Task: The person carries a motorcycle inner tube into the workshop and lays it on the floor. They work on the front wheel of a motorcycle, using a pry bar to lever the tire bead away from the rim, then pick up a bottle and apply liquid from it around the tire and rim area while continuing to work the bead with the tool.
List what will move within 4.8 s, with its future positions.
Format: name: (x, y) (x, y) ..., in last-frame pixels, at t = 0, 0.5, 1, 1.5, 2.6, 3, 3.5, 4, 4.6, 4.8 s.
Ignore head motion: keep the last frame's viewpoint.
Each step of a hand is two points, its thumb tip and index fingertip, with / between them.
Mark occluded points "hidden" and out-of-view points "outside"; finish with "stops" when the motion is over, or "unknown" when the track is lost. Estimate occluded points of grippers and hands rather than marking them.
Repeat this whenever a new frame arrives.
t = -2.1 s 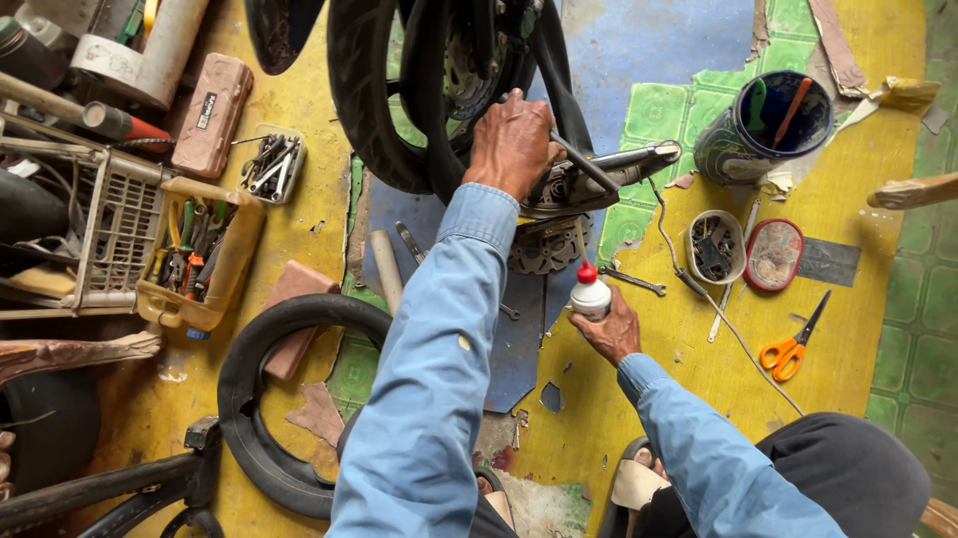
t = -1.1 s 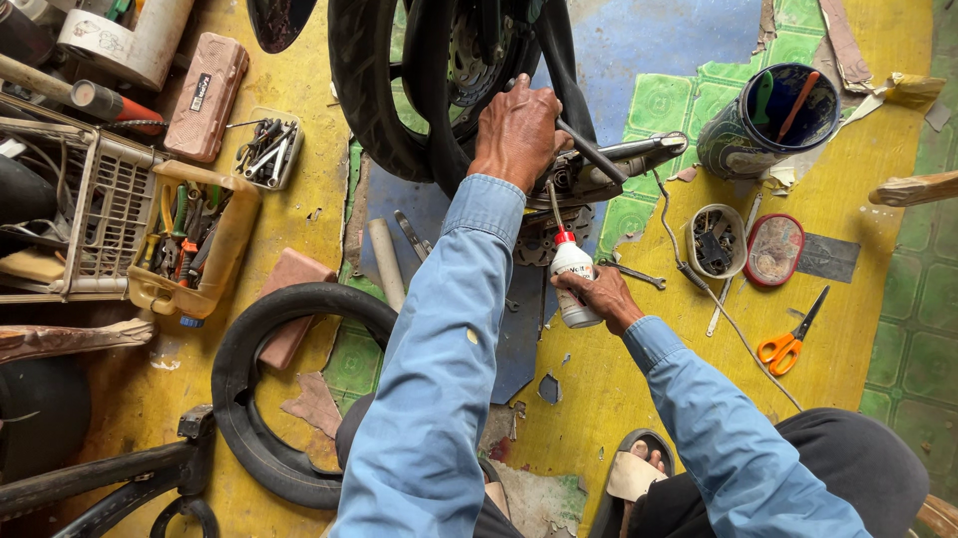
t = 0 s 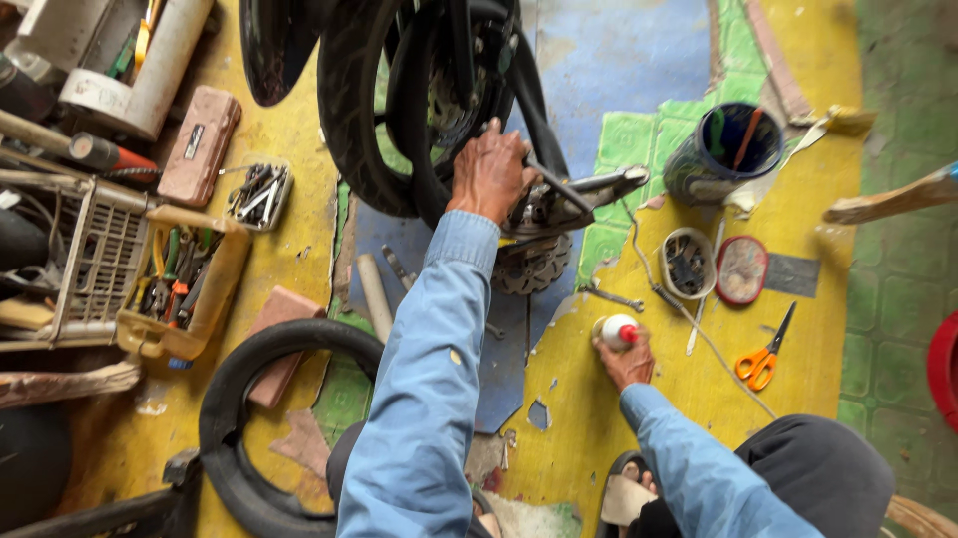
right hand: (589, 328)/(633, 311) (578, 154)/(574, 147) (534, 130)/(550, 174) (536, 133)/(550, 168) (535, 142)/(545, 152) (538, 141)/(542, 158) (539, 163)/(534, 117) (537, 136)/(549, 175) (536, 140)/(545, 165) (536, 139)/(545, 157)

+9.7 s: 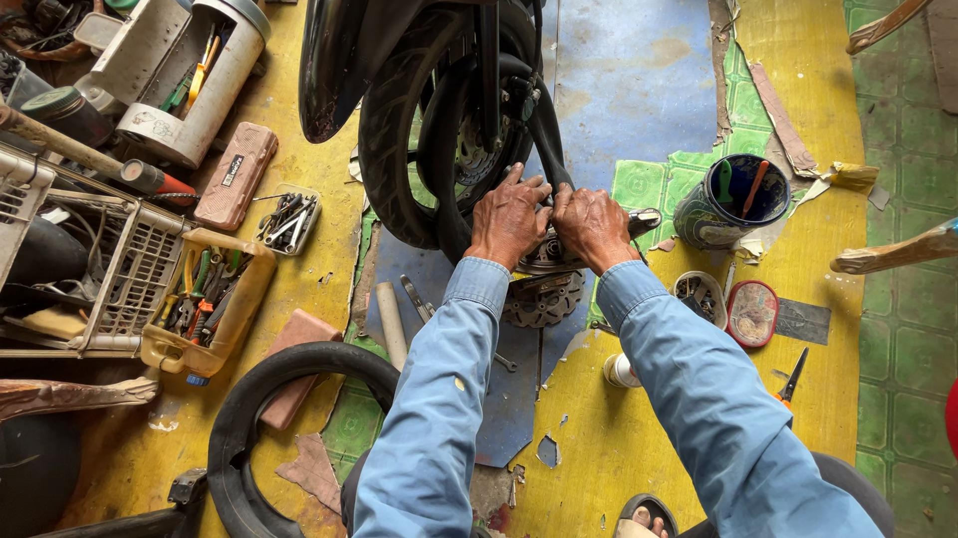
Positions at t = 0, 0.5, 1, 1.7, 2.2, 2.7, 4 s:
left hand: (550, 208)/(551, 184) (551, 211)/(553, 186) (552, 208)/(553, 183) (551, 208)/(553, 184) (554, 210)/(555, 184) (557, 208)/(557, 182) (476, 253)/(472, 234)
right hand: (560, 181)/(570, 213) (560, 182)/(571, 214) (563, 181)/(573, 211) (561, 181)/(572, 212) (563, 181)/(574, 212) (563, 178)/(575, 210) (526, 199)/(573, 222)

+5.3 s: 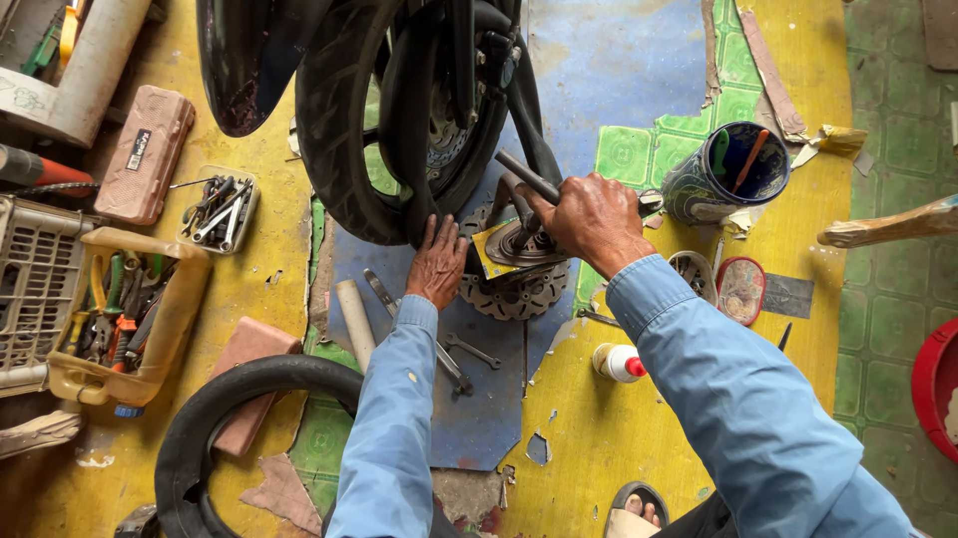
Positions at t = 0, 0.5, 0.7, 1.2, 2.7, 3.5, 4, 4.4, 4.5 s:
deflated black inner tube: (421, 206) (402, 217) (402, 222) (403, 217) (419, 224) stops
left hand: (457, 271)/(470, 226) (464, 256)/(461, 224) (461, 255)/(458, 226) (478, 241)/(461, 233) outside/(577, 484) outside/(592, 475) (512, 430)/(517, 384) (503, 351)/(511, 359) (471, 335)/(505, 332)
right hand: (520, 195)/(569, 214) (518, 187)/(567, 207) (516, 187)/(564, 205) (514, 180)/(560, 199) (508, 182)/(554, 190) (505, 185)/(550, 198) (508, 172)/(546, 191) (625, 240)/(612, 247) (564, 380)/(576, 390)

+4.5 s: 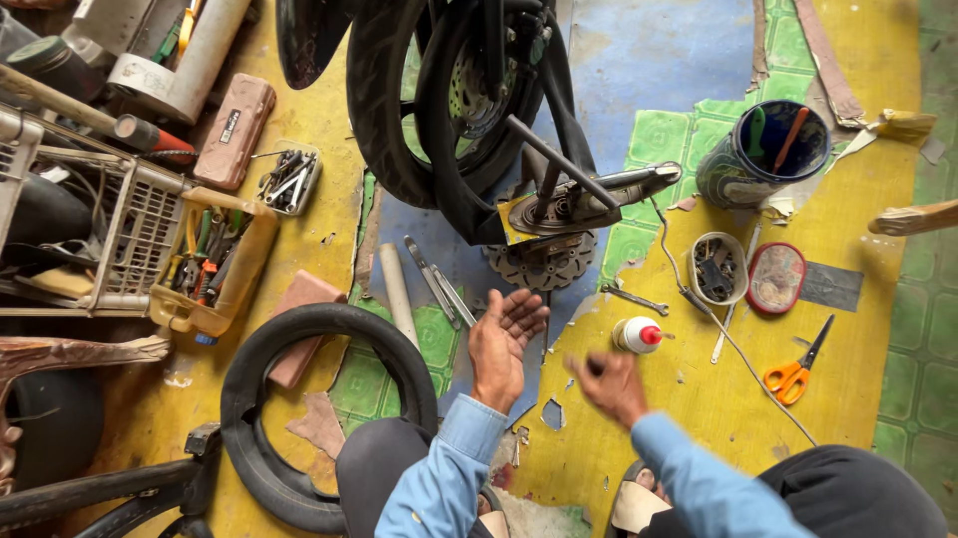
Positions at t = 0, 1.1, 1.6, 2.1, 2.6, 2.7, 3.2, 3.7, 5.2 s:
white squeeze bottle with red cap: (636, 335) (588, 310) (592, 304) (579, 313) (562, 303) (561, 303) (563, 300) (562, 300) (589, 309)
left hand: (491, 296)/(525, 297) (509, 284)/(513, 278) (517, 283)/(523, 279) (525, 284)/(529, 279) (524, 286)/(529, 281) (524, 286)/(530, 281) (527, 286)/(533, 283) (527, 286)/(533, 283) (545, 291)/(548, 289)
right hand: (581, 351)/(593, 364) (566, 320)/(592, 310) (574, 311)/(598, 304) (562, 324)/(588, 311) (545, 316)/(566, 311) (545, 316)/(567, 314) (545, 310)/(569, 307) (546, 312)/(569, 312) (570, 316)/(598, 309)

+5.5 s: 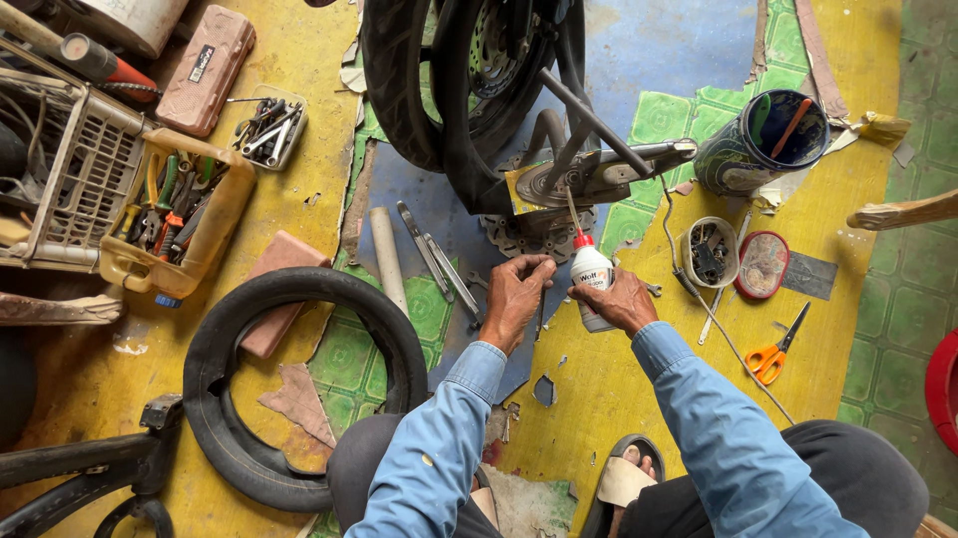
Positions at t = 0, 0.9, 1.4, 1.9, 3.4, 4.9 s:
white squeeze bottle with red cap: (593, 282) (579, 297) (555, 343) (564, 351) stops
left hand: (552, 263)/(552, 262) (567, 265)/(553, 250) (565, 280)/(557, 265) (560, 276)/(548, 290) (522, 236)/(531, 268) (499, 229)/(498, 278)
right hand: (571, 292)/(598, 286) (554, 317)/(577, 287) (537, 359)/(552, 324) (600, 363)/(581, 324) (576, 124)/(606, 140) (574, 123)/(606, 138)

